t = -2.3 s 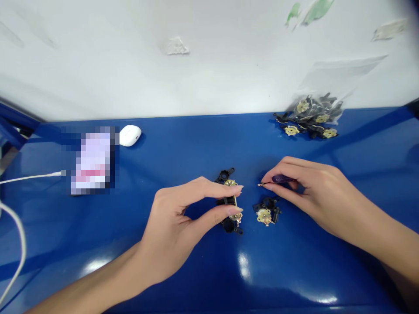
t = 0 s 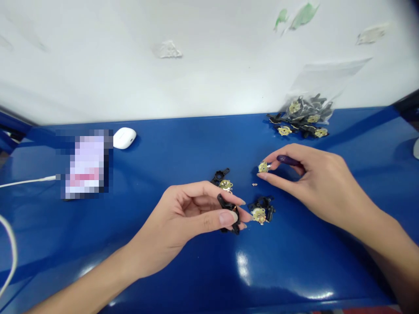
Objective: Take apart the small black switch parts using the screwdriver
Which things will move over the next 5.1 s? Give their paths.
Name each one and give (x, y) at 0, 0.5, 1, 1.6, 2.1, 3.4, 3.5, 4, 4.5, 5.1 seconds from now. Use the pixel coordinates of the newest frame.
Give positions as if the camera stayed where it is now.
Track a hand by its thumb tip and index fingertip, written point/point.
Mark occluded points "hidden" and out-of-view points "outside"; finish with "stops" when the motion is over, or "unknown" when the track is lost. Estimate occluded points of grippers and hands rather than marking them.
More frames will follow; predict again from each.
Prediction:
purple-handled screwdriver: (288, 161) (284, 162) (279, 165) (278, 167) (286, 162) (283, 212) (282, 208) (286, 190) (281, 168) (279, 170)
brass switch plate: (263, 167) (257, 174) (253, 177) (253, 179) stops
left hand: (240, 217)/(242, 210) (240, 216)/(242, 209) (241, 215)/(242, 208) (241, 213)/(243, 207) (239, 212)/(243, 200) (241, 219)/(247, 199) (241, 220)/(249, 202) (244, 224)/(250, 206) (243, 218)/(247, 204) (242, 216)/(246, 203)
right hand: (260, 173)/(267, 168) (260, 171)/(266, 171) (254, 175)/(262, 176) (253, 177)/(263, 178) (262, 169)/(268, 173) (248, 211)/(244, 214) (247, 213)/(245, 215) (252, 198)/(259, 203) (256, 174)/(262, 177) (256, 175)/(263, 179)

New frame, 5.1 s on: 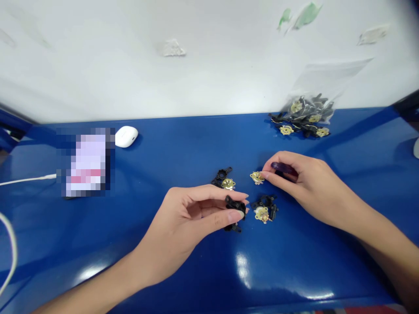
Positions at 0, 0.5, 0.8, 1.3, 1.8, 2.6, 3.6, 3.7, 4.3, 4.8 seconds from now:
purple-handled screwdriver: (282, 168) (281, 167) (283, 166) (284, 180) (282, 199) (273, 221) (285, 221) (285, 222) (286, 228) (286, 230)
black switch housing: (236, 206) (236, 206) (236, 206) (233, 200) (231, 193) (230, 202) (231, 201) (231, 202) (235, 205) (235, 204)
left hand: (248, 213)/(251, 200) (247, 215)/(251, 202) (247, 213)/(250, 200) (243, 206)/(247, 193) (234, 193)/(241, 178) (245, 205)/(254, 194) (239, 199)/(244, 171) (243, 203)/(247, 179) (241, 200)/(247, 189) (237, 197)/(252, 184)
right hand: (260, 173)/(266, 177) (259, 174)/(266, 178) (261, 172)/(264, 175) (258, 183)/(256, 184) (250, 204)/(245, 197) (240, 209)/(238, 207) (253, 204)/(237, 199) (251, 204)/(237, 202) (251, 205)/(242, 208) (252, 205)/(242, 210)

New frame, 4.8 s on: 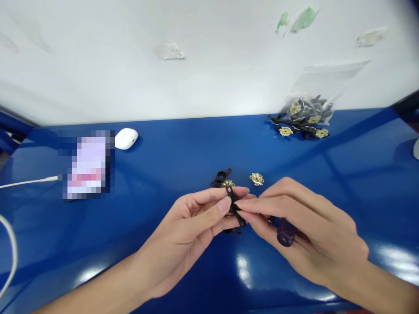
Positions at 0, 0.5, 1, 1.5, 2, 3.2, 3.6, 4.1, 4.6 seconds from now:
purple-handled screwdriver: (285, 232) (282, 233) (278, 229) (285, 241) (317, 203) (297, 164) (287, 166) (282, 161) (278, 162)
black switch housing: (234, 206) (235, 208) (231, 204) (232, 203) (254, 170) (257, 165) (254, 165) (254, 154) (251, 155)
small black switch insert: hidden hidden hidden hidden (216, 203) (207, 202) (206, 201) (203, 197) (204, 197)
left hand: (236, 199)/(251, 186) (236, 198)/(250, 190) (229, 190)/(246, 194) (227, 189)/(244, 195) (218, 180)/(243, 201) (216, 177)/(233, 208) (215, 177)/(233, 207) (215, 173)/(229, 201) (220, 176)/(228, 203)
right hand: (251, 207)/(241, 212) (249, 206)/(237, 212) (240, 215)/(236, 202) (253, 207)/(240, 204) (277, 178)/(261, 170) (268, 167)/(262, 159) (261, 169)/(257, 161) (267, 156)/(262, 156) (261, 158)/(251, 152)

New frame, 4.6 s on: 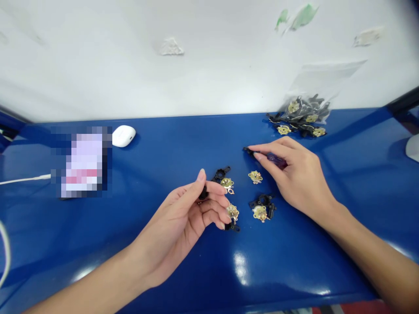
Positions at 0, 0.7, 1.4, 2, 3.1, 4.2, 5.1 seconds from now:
purple-handled screwdriver: (276, 160) (283, 160) (281, 173) (267, 178) (269, 176) (237, 197) (282, 171)
black switch housing: (250, 153) (255, 158) (250, 176) (246, 182) (247, 179) hidden hidden
small black switch insert: (204, 194) (202, 193) (202, 192) (203, 191) (203, 191) (210, 196) (232, 178)
left hand: (219, 172)/(227, 199) (215, 172)/(225, 199) (219, 170)/(225, 195) (220, 170)/(225, 193) (216, 172)/(224, 194) (202, 170)/(242, 186) (219, 181)/(234, 186)
right hand: (259, 156)/(250, 150) (261, 160)/(256, 154) (247, 182)/(254, 176) (247, 187)/(246, 180) (248, 184)/(246, 175) (225, 190)/(213, 191) (237, 176)/(243, 177)

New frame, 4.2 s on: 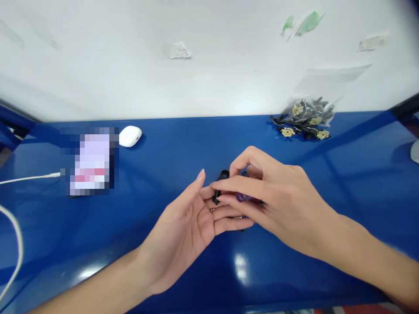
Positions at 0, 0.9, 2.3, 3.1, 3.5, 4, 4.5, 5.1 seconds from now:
purple-handled screwdriver: (244, 197) (289, 173) (279, 157) (277, 159) (276, 160) (278, 159) (277, 184) (258, 201)
small black switch insert: (217, 195) (239, 179) (254, 165) (251, 170) stops
left hand: (209, 170)/(249, 186) (225, 181)/(241, 186) (226, 178)/(243, 194) (227, 180)/(243, 193) (226, 180)/(243, 192) (224, 180)/(242, 193) (207, 166)/(246, 174) (207, 167)/(250, 179)
right hand: (231, 190)/(219, 191) (245, 176)/(250, 178) (256, 162)/(254, 166) (255, 168)/(253, 171) (255, 169)/(253, 173) (254, 164)/(252, 170) (249, 182)/(239, 182) (245, 196)/(241, 203)

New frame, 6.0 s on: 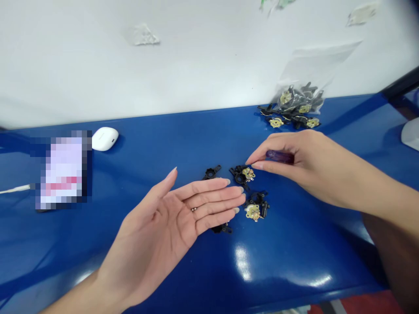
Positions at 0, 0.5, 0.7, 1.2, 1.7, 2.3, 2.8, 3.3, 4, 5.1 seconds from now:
purple-handled screwdriver: (278, 157) (277, 159) (272, 161) (270, 161) (273, 159) (272, 161) (273, 162) (272, 163) (282, 154) (224, 224)
left hand: (182, 168)/(230, 181) (184, 168)/(232, 181) (183, 169)/(231, 181) (184, 169)/(232, 182) (184, 168)/(232, 183) (184, 169)/(230, 184) (184, 169)/(230, 183) (183, 169)/(229, 182) (182, 168)/(231, 182) (179, 173)/(239, 183)
right hand: (253, 164)/(252, 167) (249, 169)/(253, 176) (247, 170)/(251, 177) (246, 170)/(249, 181) (246, 168)/(251, 177) (245, 166)/(258, 181) (245, 167)/(260, 183) (244, 168)/(262, 185) (245, 159)/(254, 172) (222, 217)/(213, 222)

